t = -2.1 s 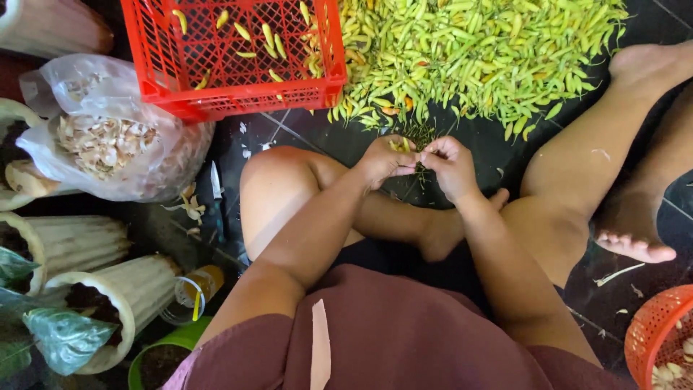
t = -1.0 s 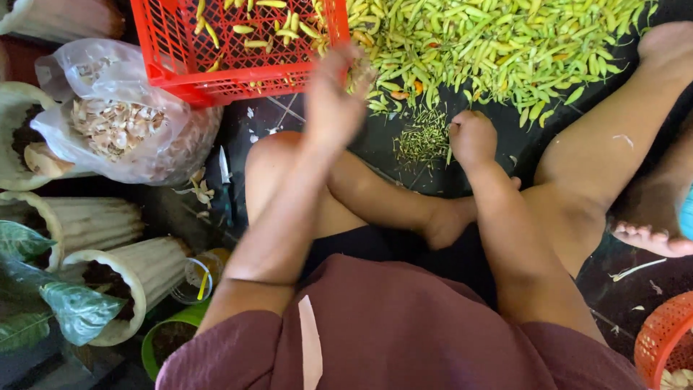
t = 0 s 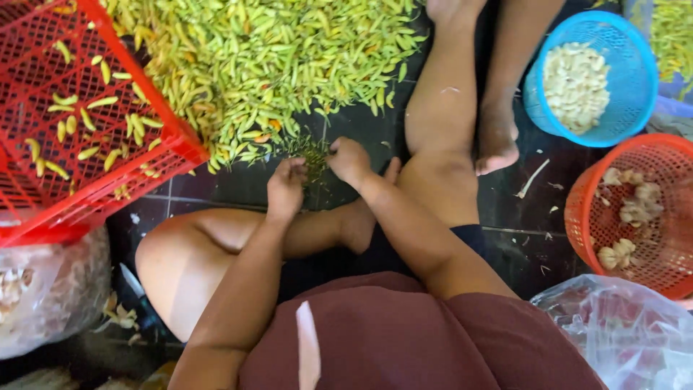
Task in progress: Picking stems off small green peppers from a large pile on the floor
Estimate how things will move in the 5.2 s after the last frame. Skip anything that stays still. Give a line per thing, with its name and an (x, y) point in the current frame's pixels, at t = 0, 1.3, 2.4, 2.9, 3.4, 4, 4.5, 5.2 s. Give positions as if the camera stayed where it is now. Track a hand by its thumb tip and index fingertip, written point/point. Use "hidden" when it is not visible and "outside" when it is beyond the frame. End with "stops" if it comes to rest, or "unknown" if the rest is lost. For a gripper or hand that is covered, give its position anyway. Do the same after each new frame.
handful of small green peppers: hidden hidden (296, 168) (290, 164) (289, 171) (299, 170) (309, 173) (312, 174)
left hand: (299, 170)/(302, 162) (306, 165)/(307, 169) (306, 163)/(305, 160) (296, 158)/(296, 159) (290, 160)/(292, 159) (289, 153)/(303, 151) (322, 173)/(317, 172) (324, 170)/(324, 166)
right hand: (328, 159)/(331, 155) (331, 155)/(334, 142) (312, 163)/(314, 161) (312, 166)/(317, 168) (307, 182)/(308, 183) (344, 132)/(343, 129) (316, 164)/(320, 169) (343, 136)/(344, 132)

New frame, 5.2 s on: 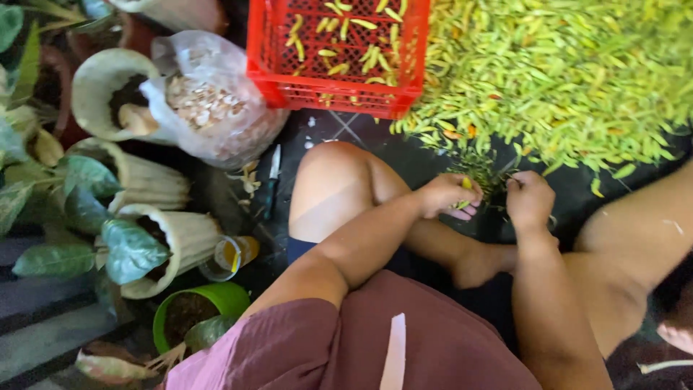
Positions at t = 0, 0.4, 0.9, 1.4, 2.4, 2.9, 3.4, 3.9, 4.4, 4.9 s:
red plastic crate: (341, 43) (341, 43) (341, 43) outside outside outside outside outside outside (346, 5)
handful of small green peppers: (465, 193) (480, 186) hidden hidden hidden hidden hidden hidden hidden hidden
left hand: (480, 198)/(480, 194) (489, 200)/(485, 193) (437, 58)/outside (413, 104)/(398, 64) (392, 62)/(379, 52) (392, 67)/(379, 58) (388, 58)/(375, 47) (385, 57)/(373, 45) (390, 68)/(379, 57) (387, 106)/(384, 90)
right hand: (511, 181)/(515, 178) (497, 181)/(498, 186) (489, 185)/(488, 180) (405, 121)/(415, 97) (399, 56)/(390, 64) (389, 96)/(396, 82) (451, 153)/(462, 150) (350, 81)/(347, 64) (379, 115)/(378, 108) (458, 137)/(456, 127)

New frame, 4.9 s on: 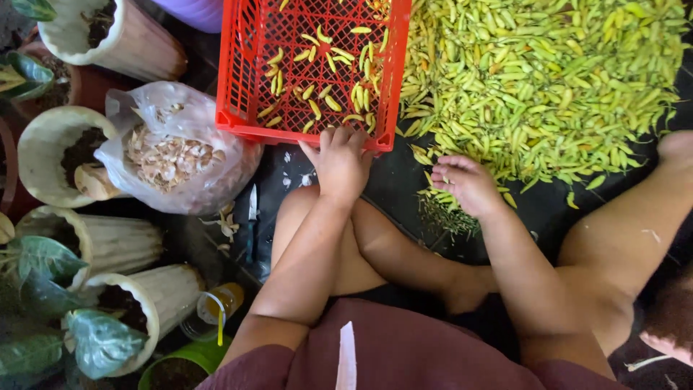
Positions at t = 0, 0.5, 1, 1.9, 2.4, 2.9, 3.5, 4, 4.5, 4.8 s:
red plastic crate: (315, 60) (310, 87) (303, 140) stops
handful of small green peppers: hidden hidden hidden hidden (447, 203) (450, 214) (455, 227) (447, 233) (453, 230) (447, 234)
left hand: (369, 155)/(364, 140) (391, 163)/(379, 139) (459, 220)/(456, 217) (431, 196)/(431, 194) (455, 206)/(451, 201) (441, 208)/(443, 204) (459, 229)/(447, 233) (455, 223)/(447, 215) (460, 236)/(455, 232) (455, 226)/(461, 224)
right hand: (443, 172)/(440, 161) (477, 84)/(462, 53) (462, 169)/(467, 162) (469, 209)/(472, 200) (454, 211)/(457, 204) (486, 198)/(491, 191) (461, 222)/(463, 220) (492, 202)/(496, 197) (474, 223)/(474, 221) (499, 200)/(503, 191)

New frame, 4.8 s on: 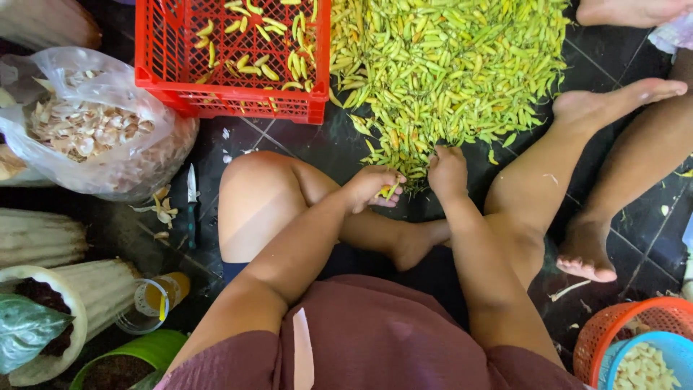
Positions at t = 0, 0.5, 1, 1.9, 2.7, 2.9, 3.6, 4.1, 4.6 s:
handful of small green peppers: (389, 190) (386, 174) (379, 178) (390, 187) (388, 169) (379, 164) (377, 166) (375, 171) (382, 182)
left hand: (395, 181)/(401, 181) (396, 162)/(389, 165) (389, 164)/(388, 166) (399, 181)/(392, 186) (399, 166)/(390, 163) (386, 148)/(383, 152) (383, 145)/(384, 147) (381, 144)/(384, 155) (405, 177)/(397, 169)
right hand: (433, 157)/(436, 150) (404, 174)/(399, 175) (419, 167)/(415, 155) (407, 163)/(409, 163) (403, 169)/(405, 171) (409, 167)/(412, 172) (403, 170)/(415, 160) (436, 152)/(441, 147) (403, 165)/(405, 165)

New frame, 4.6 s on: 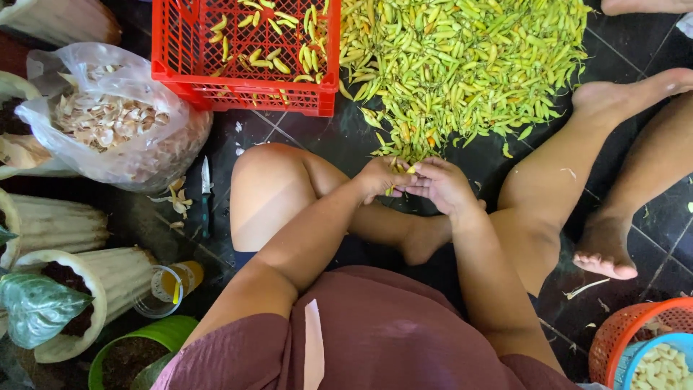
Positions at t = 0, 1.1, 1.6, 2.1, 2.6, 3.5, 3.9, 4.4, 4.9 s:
left hand: (418, 178)/(409, 169) (406, 151)/(396, 146) (403, 173)/(396, 165) (392, 159)/(391, 154) (412, 179)/(406, 174) (403, 158)/(402, 155) (412, 166)/(412, 162) (392, 152)/(385, 148) (400, 147)/(400, 156)
right hand: (416, 166)/(418, 166) (419, 167)/(420, 166) (403, 179)/(403, 179) (426, 150)/(427, 142) (417, 162)/(421, 160) (414, 161)/(413, 154) (420, 160)/(420, 165) (409, 157)/(413, 156) (418, 158)/(414, 160)

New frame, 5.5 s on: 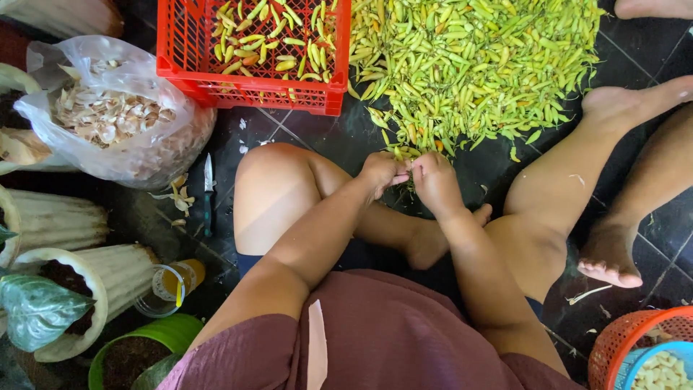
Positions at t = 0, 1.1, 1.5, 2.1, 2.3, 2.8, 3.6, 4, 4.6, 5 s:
handful of small green peppers: (401, 165) (410, 167) (414, 177) (402, 166) (405, 172) (404, 167) (401, 159) (401, 152) (394, 159) (400, 159)
left hand: (406, 165)/(402, 160) (418, 171)/(411, 163) (419, 179)/(420, 175) (401, 156)/(401, 157) (410, 167)/(402, 165) (410, 178)/(401, 183) (410, 162)/(402, 157) (408, 154)/(404, 155) (399, 156)/(392, 157) (402, 162)/(395, 160)
right hand: (413, 162)/(415, 166) (421, 163)/(423, 162) (424, 170)/(427, 177) (405, 189)/(408, 187) (414, 183)/(412, 179) (418, 173)/(424, 180) (413, 174)/(417, 168) (413, 171)/(420, 168) (410, 164)/(410, 162) (410, 172)/(412, 174)

